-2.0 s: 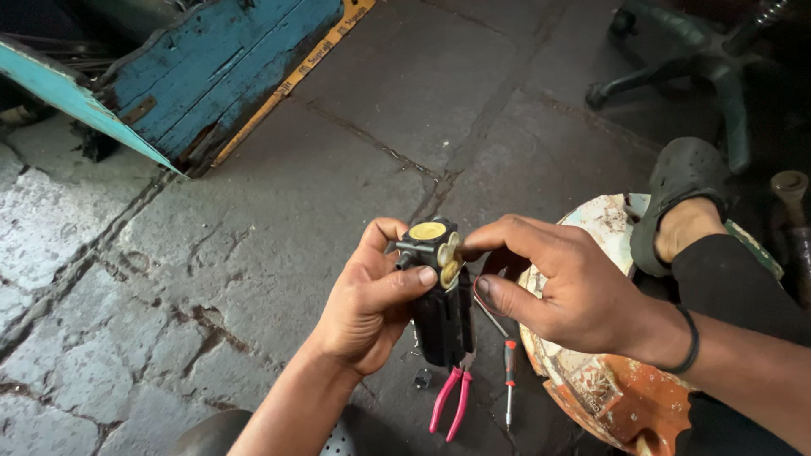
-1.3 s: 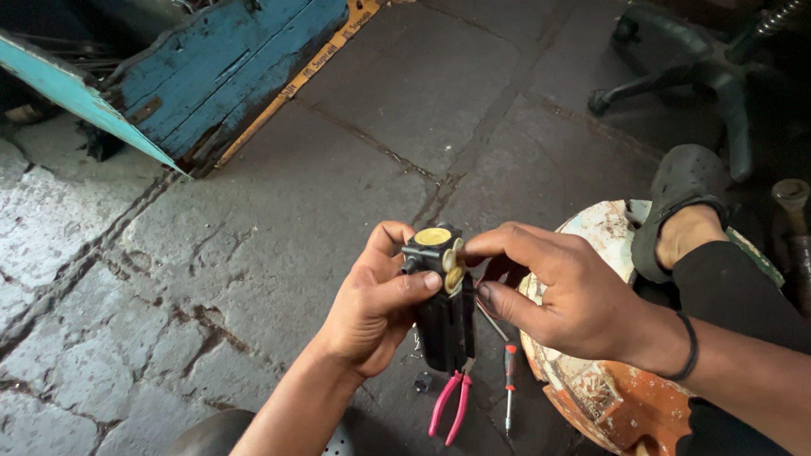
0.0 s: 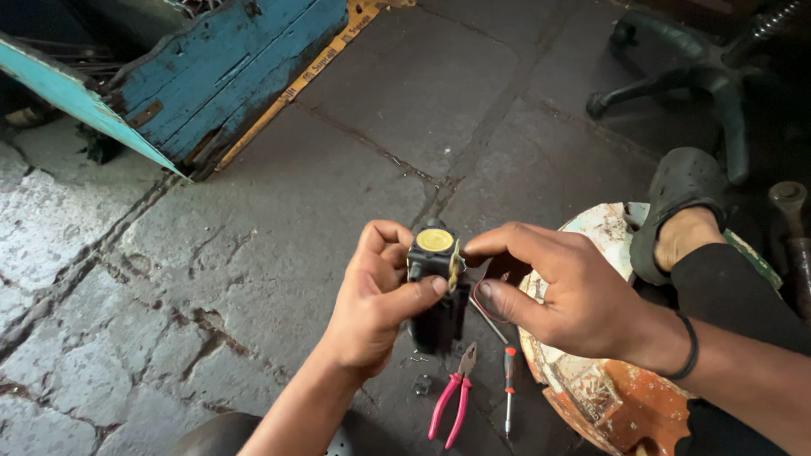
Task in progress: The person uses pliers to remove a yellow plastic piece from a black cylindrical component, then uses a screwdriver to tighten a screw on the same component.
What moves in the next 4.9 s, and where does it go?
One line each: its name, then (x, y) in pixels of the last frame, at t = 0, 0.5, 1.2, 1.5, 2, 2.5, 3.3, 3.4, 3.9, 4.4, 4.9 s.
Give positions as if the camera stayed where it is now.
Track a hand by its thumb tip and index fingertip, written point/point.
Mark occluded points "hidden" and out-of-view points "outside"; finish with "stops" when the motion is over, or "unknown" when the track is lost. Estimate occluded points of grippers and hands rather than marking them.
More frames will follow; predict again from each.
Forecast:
black cylindrical component: (435, 290) (420, 265) (438, 272) (425, 268) (449, 264) (450, 268) (432, 269) (432, 269) (433, 271) (431, 265) (432, 260)
yellow plastic cap piece: (456, 266) hidden hidden hidden (491, 271) (493, 275) (480, 281) (481, 280) (483, 282) (476, 272) hidden
left hand: (438, 284)/(412, 243) (444, 282)/(404, 238) (445, 307)/(447, 247) (466, 305)/(470, 243) (417, 288)/(413, 237) (409, 294)/(413, 241) (409, 284)/(408, 231) (409, 285)/(408, 233) (412, 286)/(410, 237) (413, 282)/(407, 238) (401, 273)/(402, 231)
right hand: (487, 291)/(471, 254) (488, 285)/(472, 254) (475, 279)/(462, 250) (469, 274)/(461, 263) (505, 269)/(500, 237) (512, 280)/(503, 243) (499, 282)/(487, 241) (500, 284)/(488, 244) (505, 288)/(493, 247) (488, 272)/(479, 250) (475, 263)/(465, 228)

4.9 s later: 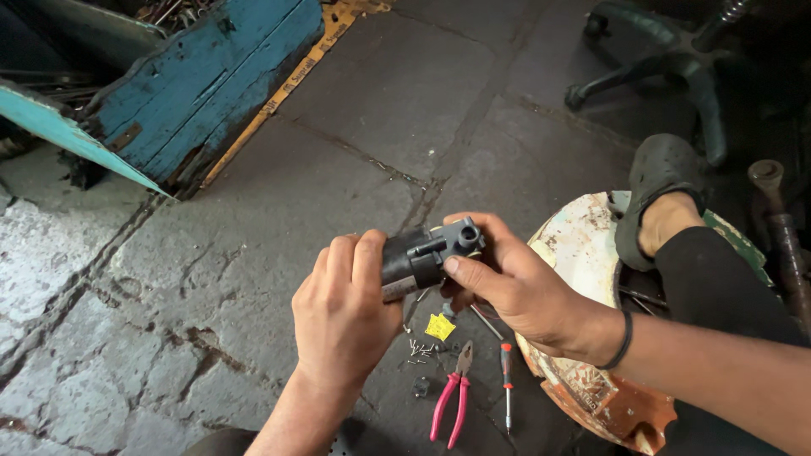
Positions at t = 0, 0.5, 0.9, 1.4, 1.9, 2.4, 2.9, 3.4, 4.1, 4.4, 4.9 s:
left hand: (382, 277)/(378, 236) (383, 282)/(383, 239) (383, 285)/(388, 243) (392, 284)/(378, 238) (396, 287)/(375, 236) (400, 284)/(378, 234) (399, 288)/(382, 236) (393, 289)/(383, 236) (387, 287)/(385, 233) (398, 288)/(384, 236) (403, 295)/(386, 245)
right hand: (454, 263)/(443, 229) (456, 264)/(445, 230) (460, 262)/(449, 228) (459, 280)/(444, 217) (441, 248)/(438, 215) (444, 257)/(439, 205) (453, 262)/(446, 218) (455, 265)/(447, 221) (453, 267)/(452, 226) (442, 246)/(445, 224) (442, 269)/(452, 221)

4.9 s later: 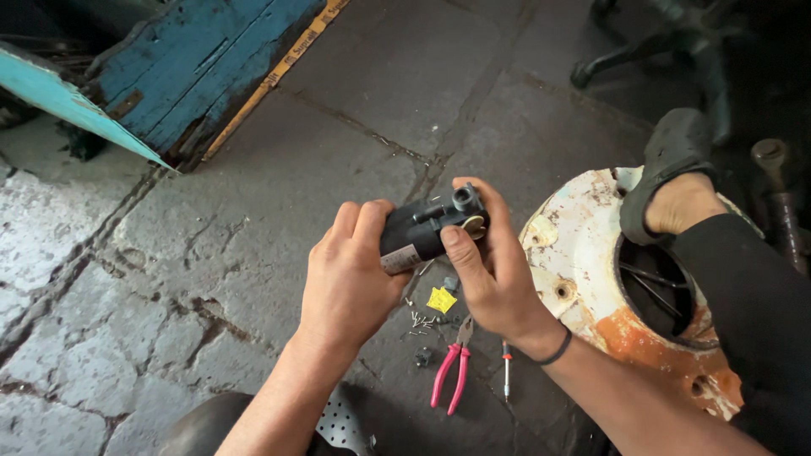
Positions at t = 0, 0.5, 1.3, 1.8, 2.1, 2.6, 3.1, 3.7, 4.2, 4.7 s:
black cylindrical component: (413, 234) (417, 244) (393, 270) (375, 249) (371, 252) (364, 254) (372, 248) (378, 249) (380, 248) (381, 241)
pink-handled pliers: (455, 362) (455, 362) (455, 362) (453, 347) (457, 341) (511, 216) (466, 241) (461, 241) (458, 240) (456, 234)
yellow plastic cap piece: (473, 225) (479, 246) (408, 245) (361, 206) (362, 210) (353, 214) (367, 211) (376, 218) (368, 210) (364, 201)
left hand: (408, 260)/(392, 209) (402, 269)/(399, 215) (427, 270)/(414, 232) (330, 192)/(363, 203) (331, 196)/(362, 206) (323, 187)/(358, 206) (352, 184)/(364, 201) (362, 191)/(364, 203) (344, 184)/(360, 203) (328, 183)/(358, 194)
right hand: (450, 232)/(459, 185) (453, 254)/(468, 205) (445, 231)/(428, 208) (428, 369)/(466, 350) (441, 358)/(465, 344) (519, 255)/(510, 244) (518, 282)/(495, 244) (501, 279)/(489, 244) (482, 284)/(484, 245) (486, 281)/(483, 238)

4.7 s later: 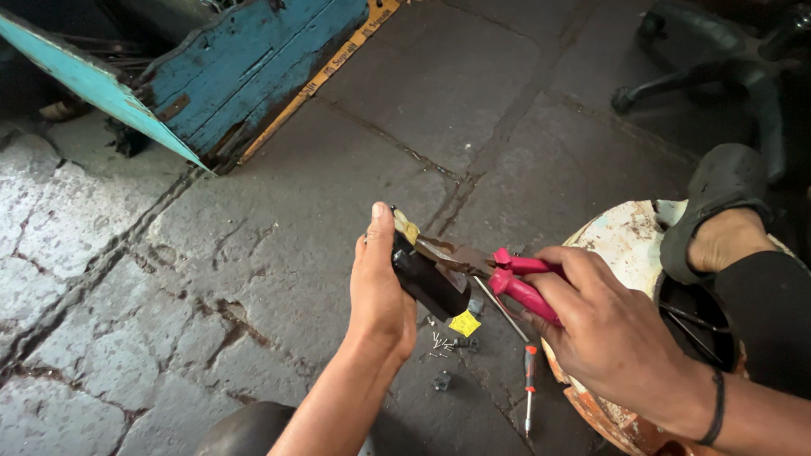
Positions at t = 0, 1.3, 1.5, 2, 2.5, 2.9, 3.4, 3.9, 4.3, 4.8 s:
black cylindrical component: (421, 270) (427, 298) (424, 298) (425, 297) (416, 280) (414, 277) (418, 279) (414, 281) (414, 293) (420, 278)
pink-handled pliers: (503, 274) (531, 318) (529, 317) (532, 304) (534, 284) (529, 280) (533, 282) (526, 283) (533, 294) (536, 290)
yellow plastic cap piece: (407, 228) (435, 247) (431, 246) (432, 245) hidden hidden hidden hidden (438, 248) (444, 260)
left hand: (374, 210)/(400, 220) (429, 247)/(437, 250) (425, 263)/(436, 257) (434, 258)/(440, 260) (442, 265)/(420, 233) (438, 263)/(410, 227) (443, 269)/(404, 227) (434, 265)/(411, 231) (436, 276)/(431, 246) (447, 273)/(409, 225)
right hand: (528, 322)/(527, 277) (552, 362)/(532, 352) (551, 360)/(537, 357) (559, 351)/(554, 334) (566, 331)/(549, 275) (569, 325)/(549, 273) (590, 314)/(553, 276) (570, 313)/(545, 254) (567, 326)/(549, 289) (596, 320)/(558, 250)

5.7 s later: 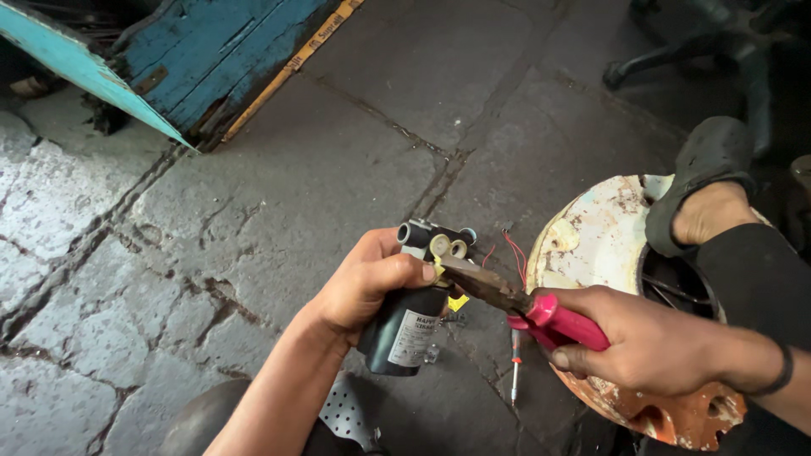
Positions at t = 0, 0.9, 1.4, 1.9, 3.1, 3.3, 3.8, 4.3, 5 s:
black cylindrical component: (411, 301) (420, 306) (414, 286) (409, 278) (423, 286) (441, 297) (457, 313) (456, 320) (454, 313)
pink-handled pliers: (539, 315) (537, 312) (542, 288) (534, 267) (488, 392) stops
yellow plastic cap piece: (444, 257) (443, 259) (426, 229) (415, 212) (443, 230) (459, 243) (479, 253) (474, 256) (473, 246)
left hand: (428, 273)/(455, 260) (435, 277)/(460, 254) (424, 239)/(441, 247) (414, 221)/(429, 235) (442, 242)/(452, 240) (442, 245)/(464, 242) (466, 253)/(470, 256) (463, 243)/(472, 267) (457, 240)/(467, 260)
right hand: (550, 365)/(523, 346) (545, 361)/(550, 353) (555, 332)/(533, 298) (565, 302)/(536, 229) (475, 370)/(491, 363) (491, 260)/(500, 261) (476, 280)/(502, 260) (477, 275)/(496, 269) (477, 265)/(497, 260)

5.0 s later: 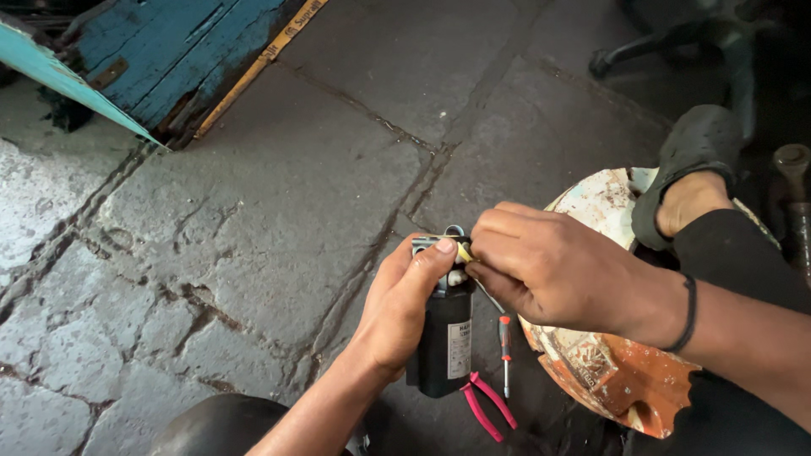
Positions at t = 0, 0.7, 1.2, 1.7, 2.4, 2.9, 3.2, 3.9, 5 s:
black cylindrical component: (444, 319) (439, 318) (437, 315) (436, 318) (435, 319) (437, 326) (435, 343) (437, 353) (435, 351)
yellow plastic cap piece: (463, 252) (461, 248) (458, 246) (462, 254) (456, 256) (459, 257) (474, 277) (485, 295) (486, 292)
left hand: (445, 244)/(456, 263) (437, 238)/(454, 261) (431, 227)/(452, 249) (435, 228)/(462, 256) (430, 234)/(450, 254) (437, 237)/(464, 268) (451, 252)/(473, 288) (458, 260)/(478, 308) (458, 257)/(478, 303)
right hand: (467, 272)/(488, 265) (467, 262)/(481, 264) (463, 249)/(472, 261) (464, 255)/(476, 269) (449, 277)/(474, 259) (463, 276)/(486, 269) (480, 302)/(496, 293) (493, 311)/(499, 307) (496, 306)/(497, 307)

